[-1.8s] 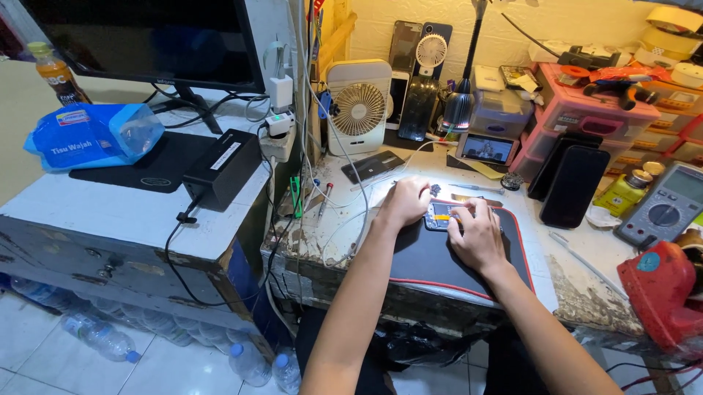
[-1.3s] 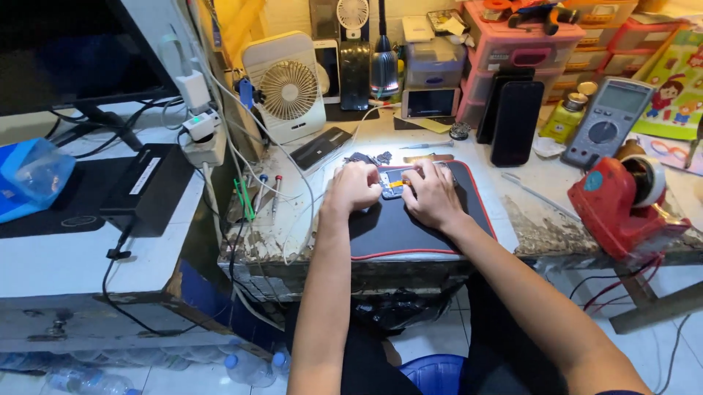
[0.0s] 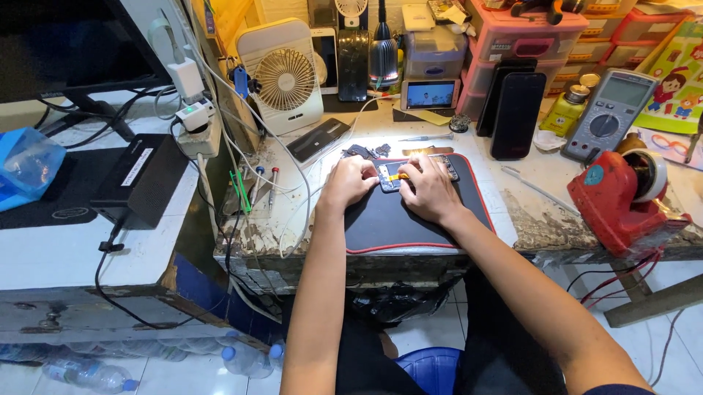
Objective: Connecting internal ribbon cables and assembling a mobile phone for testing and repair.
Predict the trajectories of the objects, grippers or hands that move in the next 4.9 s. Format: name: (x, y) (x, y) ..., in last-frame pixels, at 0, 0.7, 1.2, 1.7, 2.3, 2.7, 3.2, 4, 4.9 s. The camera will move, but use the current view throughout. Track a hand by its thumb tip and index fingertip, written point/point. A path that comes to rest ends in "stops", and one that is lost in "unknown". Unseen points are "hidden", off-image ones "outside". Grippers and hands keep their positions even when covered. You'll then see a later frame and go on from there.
white USB charging cable: (300, 206) (299, 202) (298, 203) (297, 202) (304, 196) (309, 192) (308, 190) (318, 178) (318, 178)
left hand: (377, 181)/(376, 178) (377, 177)/(374, 176) (375, 177)/(374, 177) (373, 177)/(373, 177) (375, 179)/(370, 179) (376, 175)/(368, 173) (381, 187)/(385, 155) (399, 197)/(392, 155) (382, 127)/(387, 128)
right hand: (403, 184)/(401, 173) (404, 180)/(401, 171) (405, 178)/(402, 170) (404, 178)/(402, 169) (404, 178)/(403, 170) (402, 181)/(399, 170) (400, 181)/(396, 171) (399, 146)/(396, 151) (417, 191)/(398, 159)

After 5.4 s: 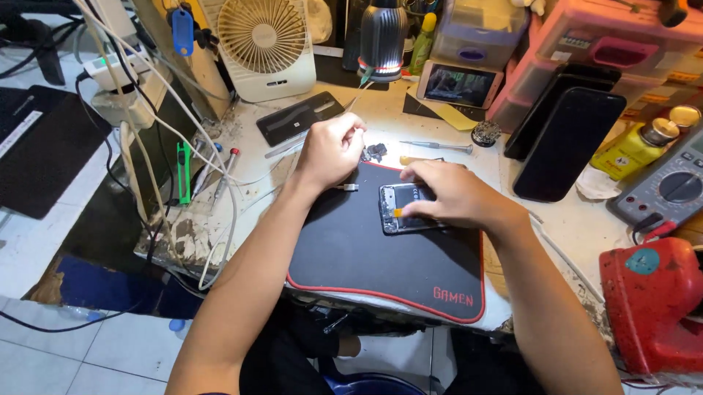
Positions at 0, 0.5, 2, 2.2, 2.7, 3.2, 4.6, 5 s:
opened phone frame with orange ribbon cable: (420, 208) (429, 195) (433, 190) (431, 188) stops
left hand: (359, 134)/(364, 134) (386, 162)/(385, 182) (394, 159)/(404, 167) (391, 160)/(403, 168) (390, 160)/(403, 168) (394, 163)/(405, 169) (391, 162)/(402, 171) (399, 172)/(408, 175)
right hand: (400, 213)/(403, 180) (423, 167)/(413, 165) (431, 162)/(429, 155) (431, 163)/(428, 156) (430, 162)/(427, 157) (429, 164)/(429, 158) stops

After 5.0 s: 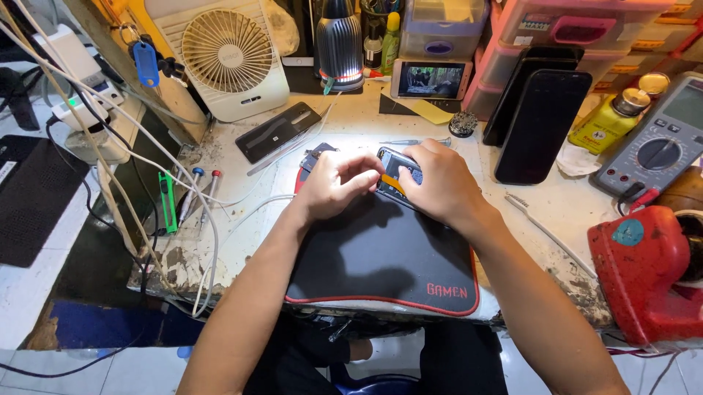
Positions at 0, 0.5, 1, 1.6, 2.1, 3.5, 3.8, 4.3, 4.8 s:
opened phone frame with orange ribbon cable: (411, 182) (410, 181) (409, 180) (407, 181) (408, 183) (398, 193) stops
left hand: (375, 175)/(385, 177) (379, 179)/(389, 180) (374, 169)/(384, 173) (378, 171)/(386, 177) (374, 164)/(381, 172) (358, 169)/(362, 167) (363, 173)/(365, 174) (366, 174)/(367, 179) (372, 176)/(374, 180)
right hand: (402, 166)/(403, 154) (402, 168)/(404, 157) (401, 168)/(402, 156) (395, 172)/(400, 156) (396, 172)/(399, 157) (387, 190)/(387, 184) stops

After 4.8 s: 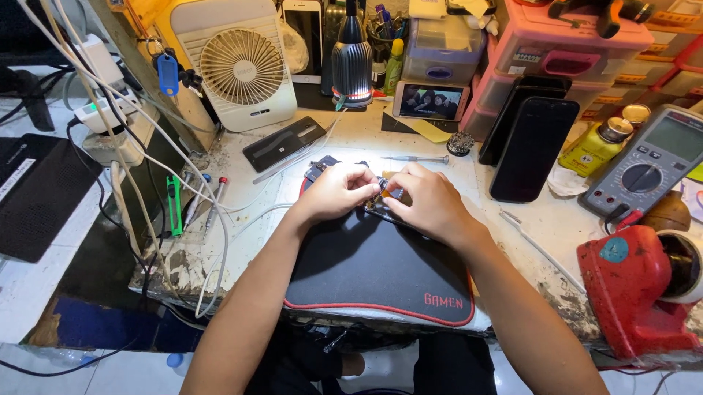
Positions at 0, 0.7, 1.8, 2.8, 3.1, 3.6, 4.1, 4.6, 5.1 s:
opened phone frame with orange ribbon cable: (403, 208) (410, 217) (412, 215) (412, 215) (412, 217) (416, 214) (416, 213) (417, 215) (411, 218)
left hand: (376, 189)/(377, 193) (378, 188)/(377, 196) (384, 184)/(384, 193) (385, 184)/(384, 194) (383, 185)/(383, 195) (383, 188)/(369, 208) (378, 189)/(376, 205) (378, 190)/(369, 206) (382, 184)/(376, 198)
right hand: (389, 202)/(389, 193) (388, 191)/(382, 192) (399, 188)/(376, 180) (397, 187)/(376, 183) (392, 187)/(376, 184) (408, 193)/(391, 187) (403, 192)/(396, 190) (401, 194)/(394, 186) (390, 190)/(387, 188)

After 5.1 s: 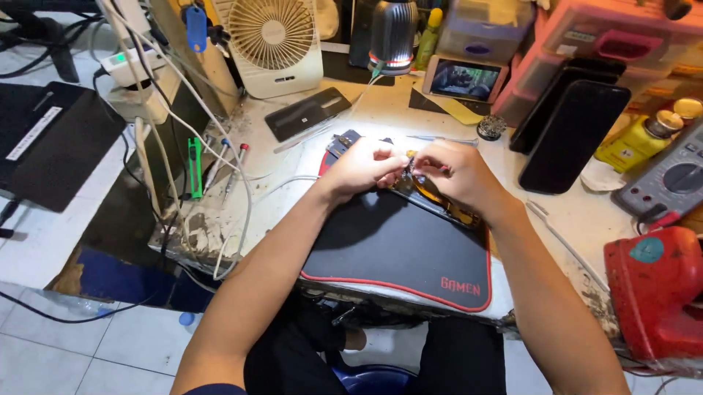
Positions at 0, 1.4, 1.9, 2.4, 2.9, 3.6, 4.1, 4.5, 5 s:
small blue circuit board: (409, 166) (413, 167) (405, 162) (392, 156) (394, 152) (395, 152) (379, 139) (359, 124) (356, 122)
left hand: (408, 161)/(400, 176) (405, 169)/(403, 181) (399, 158)/(394, 173) (391, 158)/(392, 160) (390, 162)/(393, 163) (391, 160)/(394, 160) (374, 139)/(376, 136) (354, 128)/(360, 123) (352, 129)/(358, 123)
right hand: (416, 169)/(413, 166) (428, 175)/(423, 172) (416, 185)/(416, 174) (416, 179)/(410, 171) (427, 179)/(419, 188) (419, 186)/(417, 174) (414, 207)/(405, 160) (421, 216)/(405, 160) (418, 211)/(410, 165)

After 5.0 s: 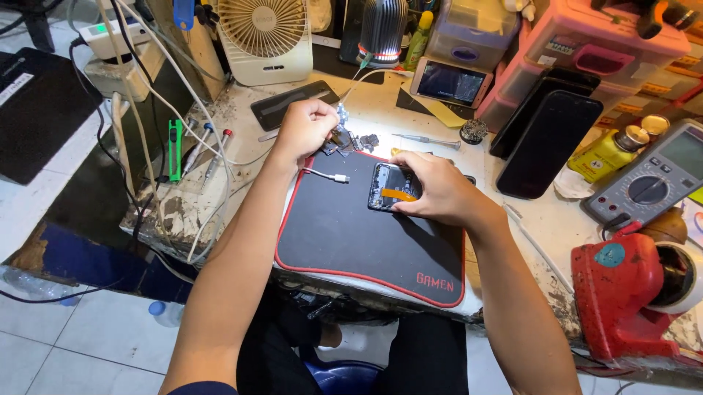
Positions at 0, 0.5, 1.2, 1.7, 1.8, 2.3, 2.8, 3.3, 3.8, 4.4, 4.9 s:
opened phone frame with orange ribbon cable: (409, 191) (409, 194) (412, 196) (459, 182) (464, 178) (459, 173) (477, 167) (428, 189) (465, 160) (502, 144) (500, 143)
small blue circuit board: (341, 115) (316, 108) (329, 118) (330, 119) (330, 121) (332, 122) stops
left hand: (336, 122)/(342, 116) (306, 108)/(311, 108) (318, 116)/(324, 117) (319, 117)/(326, 117) (321, 118)/(326, 117) (321, 118)/(328, 118) (324, 119)/(330, 118) (326, 121)/(330, 120) (328, 121)/(332, 120) (327, 120)/(332, 124) (323, 119)/(330, 111)
right hand: (395, 207)/(390, 161) (394, 213)/(390, 165) (395, 216)/(394, 167) (451, 167)/(440, 149) (458, 163)/(447, 144) (448, 175)/(437, 140) (489, 174)/(459, 121) (407, 219)/(402, 143) (479, 148)/(445, 126) (547, 123)/(482, 91) (545, 123)/(484, 90)

